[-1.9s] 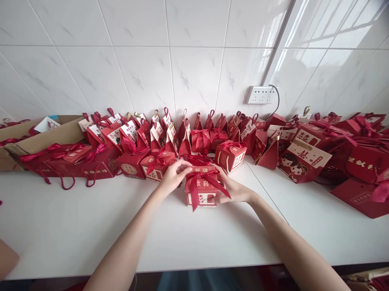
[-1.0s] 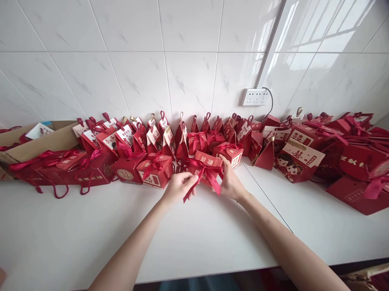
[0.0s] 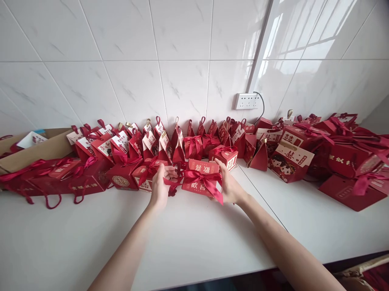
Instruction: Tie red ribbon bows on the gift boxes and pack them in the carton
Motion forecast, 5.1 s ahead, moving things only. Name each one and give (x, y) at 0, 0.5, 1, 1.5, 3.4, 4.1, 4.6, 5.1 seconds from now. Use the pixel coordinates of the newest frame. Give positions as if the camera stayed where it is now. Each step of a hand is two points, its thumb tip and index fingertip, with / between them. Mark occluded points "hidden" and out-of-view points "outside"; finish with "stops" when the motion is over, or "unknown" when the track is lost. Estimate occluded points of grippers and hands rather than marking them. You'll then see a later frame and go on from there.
red gift box with ribbon bow: (201, 179) (205, 175) (203, 179) (202, 181) outside outside outside outside
left hand: (164, 164)/(172, 170) (169, 164)/(177, 170) (187, 173)/(184, 175) (203, 196)/(207, 198) unknown
right hand: (206, 197)/(215, 159) (207, 194)/(221, 155) (207, 196)/(215, 159) (203, 203)/(214, 161) outside outside outside outside

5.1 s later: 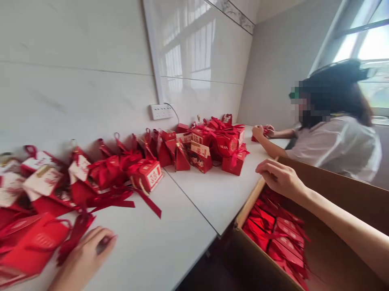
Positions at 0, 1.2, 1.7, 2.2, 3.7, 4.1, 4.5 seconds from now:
red gift box with ribbon bow: (32, 245) (39, 257) (85, 237) (108, 240) (103, 248) (99, 256) (113, 242)
left hand: (118, 233)/(112, 241) outside outside (59, 237)/(70, 242) (60, 238)/(60, 245) (60, 238)/(57, 253) (60, 237)/(54, 255)
right hand: (262, 170)/(255, 173) (110, 232)/(99, 239) (84, 246)/(93, 220) (110, 205)/(109, 210) (96, 241)/(94, 246) (55, 283)/outside (102, 209)/(104, 206)

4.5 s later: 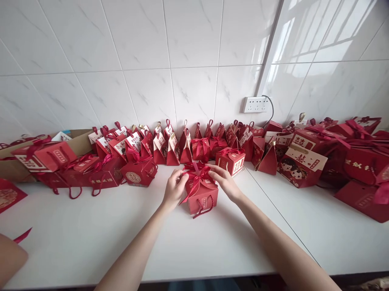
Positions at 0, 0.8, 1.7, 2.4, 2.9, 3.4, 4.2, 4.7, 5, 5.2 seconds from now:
red gift box with ribbon bow: (201, 195) (199, 194) (201, 194) (202, 191) (197, 186) (190, 190) (197, 192) stops
left hand: (187, 174)/(183, 182) (182, 175)/(181, 183) (196, 183)/(191, 189) (182, 129)/(183, 132) (191, 131)/(187, 118) (155, 128)/(157, 123) (187, 175)/(187, 178) (184, 179)/(172, 176) (180, 184)/(172, 186) (180, 184)/(173, 187)
right hand: (209, 169)/(206, 168) (214, 174)/(206, 171) (220, 164)/(227, 173) (219, 117)/(211, 124) (214, 125)/(203, 119) (230, 125)/(239, 150) (209, 185)/(214, 179) (216, 179)/(223, 176) (216, 179)/(223, 178) (216, 182)/(223, 181)

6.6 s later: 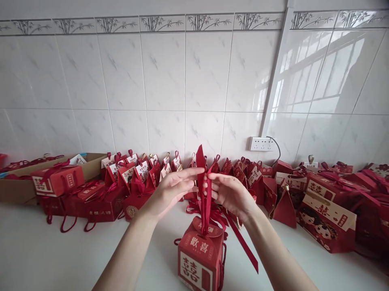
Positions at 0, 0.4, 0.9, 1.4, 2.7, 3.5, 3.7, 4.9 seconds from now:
red gift box with ribbon bow: (202, 257) (208, 244) (210, 242) (211, 245) (213, 248) (213, 238) (213, 238) (208, 237)
left hand: (196, 181)/(205, 170) (194, 175)/(200, 172) (202, 206)/(205, 212) (203, 223)/(205, 224) (209, 224)/(210, 227) (207, 210)/(205, 216) (207, 212)/(204, 217) (206, 204)/(206, 206)
right hand: (218, 178)/(209, 177) (218, 176)/(211, 178) (218, 220)/(221, 228) (214, 227)/(209, 221) (226, 228)/(227, 230) (220, 217)/(219, 217) (220, 217)/(219, 218) (217, 215)/(218, 216)

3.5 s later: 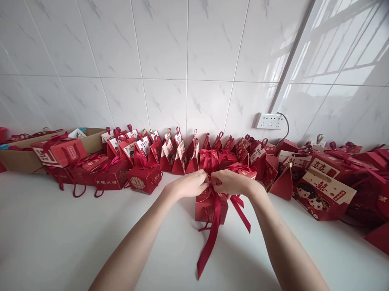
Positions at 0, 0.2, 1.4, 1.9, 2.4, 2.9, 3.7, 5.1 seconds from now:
red gift box with ribbon bow: (211, 206) (211, 206) (206, 205) (206, 207) (202, 210) (202, 212) (203, 212) (210, 218)
left hand: (207, 183)/(204, 188) (206, 185)/(204, 188) (206, 178)/(206, 179) (205, 172)/(206, 171) (199, 154)/(197, 156) (189, 144)/(181, 153) (187, 149)/(177, 162) (203, 152)/(202, 145)
right hand: (219, 189)/(217, 189) (219, 189)/(218, 190) (216, 187)/(217, 188) (219, 184)/(221, 182) (214, 185)/(222, 184) (226, 169)/(226, 171) (258, 157)/(255, 162) (240, 141)/(239, 146)

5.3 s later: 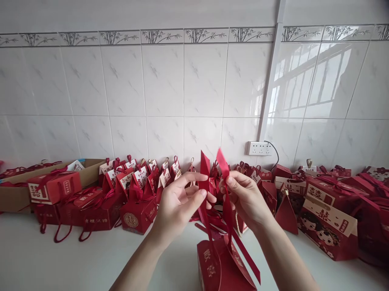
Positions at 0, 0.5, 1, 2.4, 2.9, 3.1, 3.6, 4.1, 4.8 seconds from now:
red gift box with ribbon bow: (224, 268) (224, 272) (227, 274) (226, 281) (230, 287) (229, 287) (228, 284) (229, 280) (233, 289)
left hand: (206, 190)/(205, 180) (218, 197)/(220, 190) (218, 194)/(223, 193) (215, 193)/(220, 197) (205, 189)/(202, 195) (186, 205)/(182, 214) (154, 245)/(149, 255) (152, 265)/(147, 268) (213, 269)/(201, 286)
right hand: (225, 177)/(222, 181) (214, 191)/(220, 195) (228, 186)/(227, 192) (220, 206)/(215, 193) (243, 181)/(244, 167) (264, 197)/(264, 186) (306, 240)/(305, 233) (305, 261)/(306, 253) (248, 246)/(261, 269)

